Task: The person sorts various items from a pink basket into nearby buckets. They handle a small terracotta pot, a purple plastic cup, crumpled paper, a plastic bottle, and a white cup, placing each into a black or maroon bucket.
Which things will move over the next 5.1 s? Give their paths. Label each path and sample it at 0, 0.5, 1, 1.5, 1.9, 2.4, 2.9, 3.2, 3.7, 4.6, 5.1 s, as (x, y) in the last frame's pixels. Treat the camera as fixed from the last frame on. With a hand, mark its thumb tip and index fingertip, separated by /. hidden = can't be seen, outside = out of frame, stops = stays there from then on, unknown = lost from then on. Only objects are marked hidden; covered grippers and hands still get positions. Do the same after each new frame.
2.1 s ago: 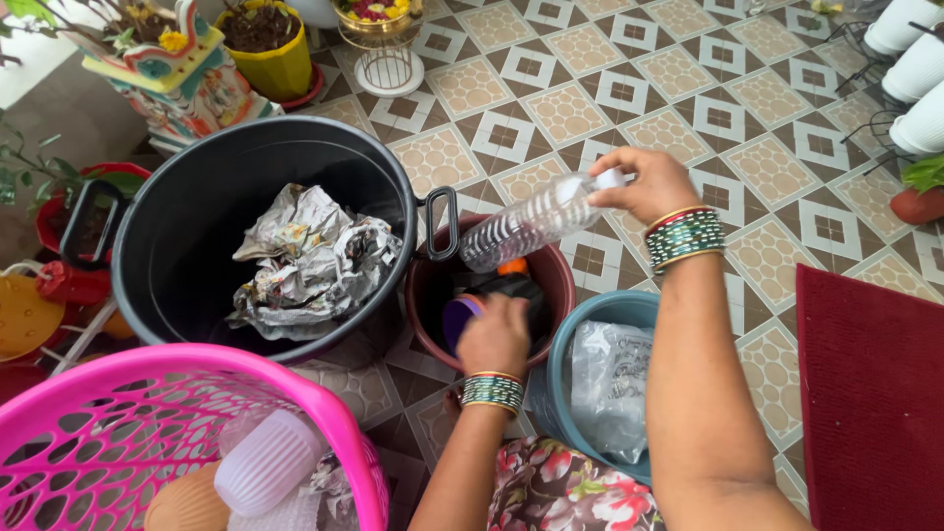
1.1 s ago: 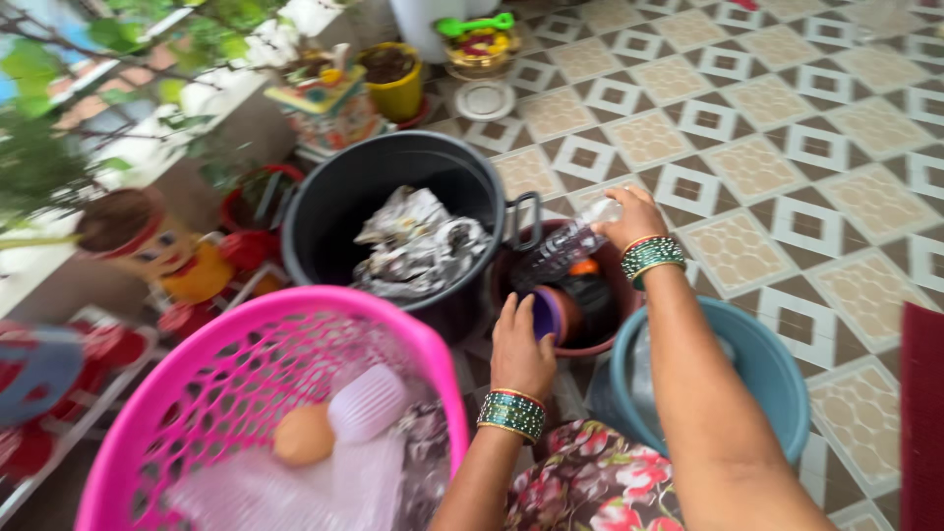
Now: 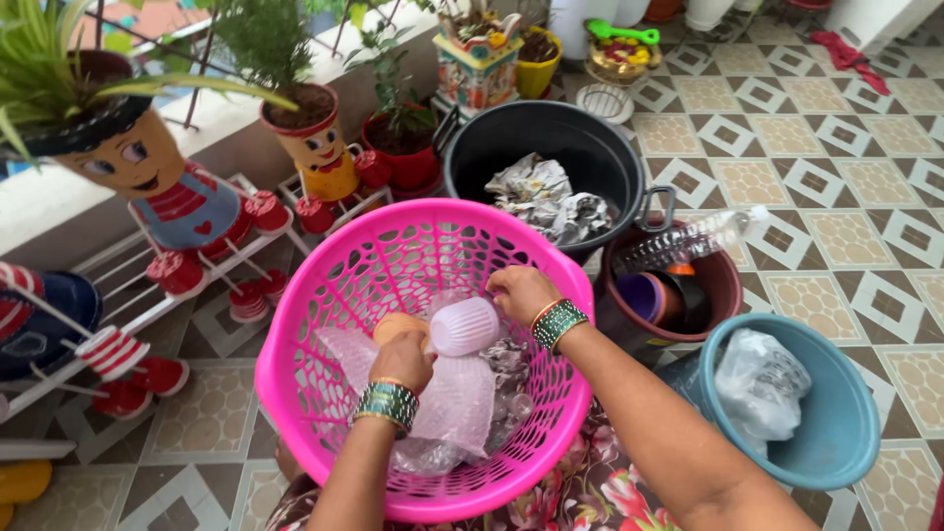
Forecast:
pale lilac ribbed plastic cup: (465, 326) (461, 324) (472, 322) (465, 324) (448, 298) (434, 294) (441, 274) (444, 274) (446, 277) (456, 276) (454, 279)
left hand: (435, 354)/(423, 334) (433, 354)/(418, 345) (441, 355)/(426, 349) (442, 354)/(431, 350) (436, 351)/(415, 322) (444, 333)/(379, 287) (460, 315)/(396, 250) (465, 315)/(401, 250) stops
right hand: (498, 296)/(491, 286) (474, 327)/(467, 305) (489, 317)/(505, 291) (477, 317)/(484, 304) (465, 307)/(460, 296) (468, 305)/(459, 296) (479, 299)/(462, 233) (469, 326)/(457, 239) (472, 330)/(461, 235) (464, 289)/(464, 227) (469, 315)/(459, 231)

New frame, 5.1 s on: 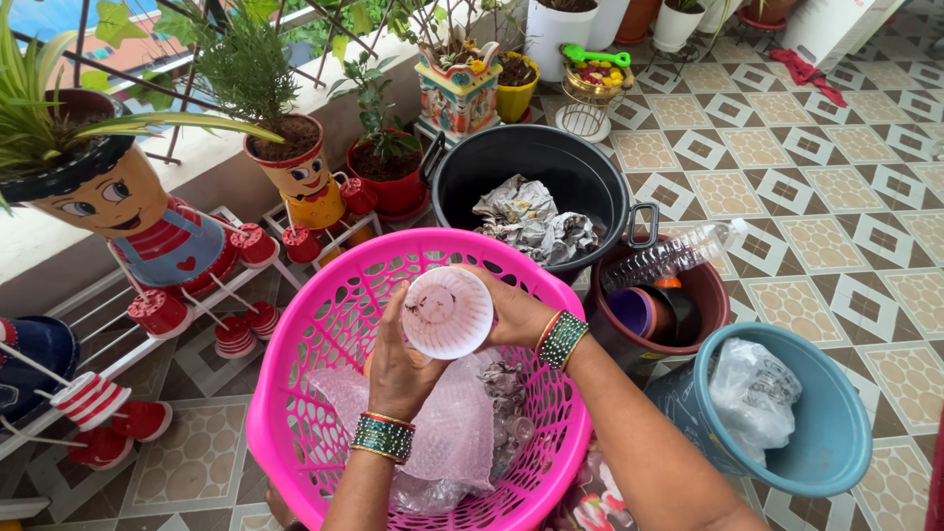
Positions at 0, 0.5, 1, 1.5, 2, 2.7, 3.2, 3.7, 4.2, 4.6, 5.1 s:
pale lilac ribbed plastic cup: (447, 313) (473, 323) (582, 296) (641, 295) (635, 295) (626, 297) (633, 315) (630, 313) (621, 314) (643, 301) (643, 301)
left hand: (461, 349)/(400, 287) (486, 363)/(434, 298) (600, 347)/(567, 274) (668, 326)/(636, 277) (648, 320)/(624, 275) (645, 332)/(609, 284) (643, 349)/(612, 309) (639, 352)/(611, 314) (653, 327)/(621, 284) (607, 329)/(574, 287) (577, 404)/(550, 402)
right hand: (465, 349)/(450, 264) (516, 364)/(478, 275) (622, 291)/(596, 250) (675, 290)/(667, 266) (669, 287)/(660, 268) (665, 281)/(661, 274) (675, 300)/(665, 293) (674, 294)/(662, 285) (627, 286)/(622, 280) (576, 298)/(568, 291) (552, 324)/(559, 267)

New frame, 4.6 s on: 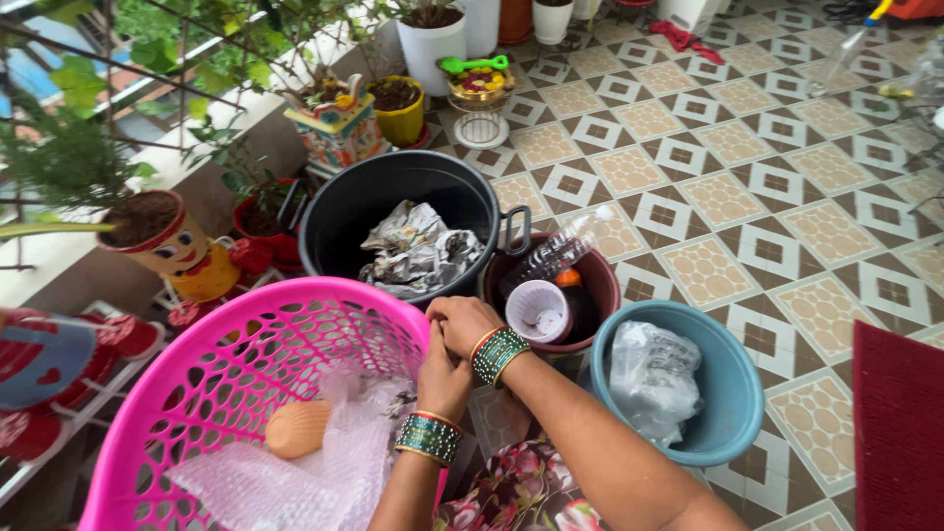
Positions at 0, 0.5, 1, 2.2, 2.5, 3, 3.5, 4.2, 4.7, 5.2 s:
orange ribbed plastic pot: (298, 428) (298, 428) (298, 428) (298, 428) (298, 428) (299, 398) (299, 398) (307, 391) (259, 424) (197, 501)
pink perforated basket: (265, 420) (298, 440) (339, 444) (368, 426) stops
bubble wrap sheet: (325, 475) (325, 475) (325, 475) (376, 481) (379, 469) (376, 468) (379, 463) (379, 463) (377, 464) (326, 510)
left hand: (473, 346)/(437, 309) (454, 431)/(435, 431) outside/(462, 496) (370, 481)/(355, 443) (356, 474)/(342, 449) (344, 465)/(329, 435) (351, 465)/(337, 438) (347, 467)/(331, 444) (321, 434)/(306, 414) (350, 470)/(286, 384)
right hand: (441, 320)/(434, 314) (425, 351)/(425, 290) (389, 349)/(385, 313) (391, 459)/(389, 463) (402, 402)/(393, 405) (365, 401)/(346, 365) (355, 394)/(336, 372) (371, 393)/(380, 338) (373, 352)/(367, 365) (370, 353)/(364, 374)

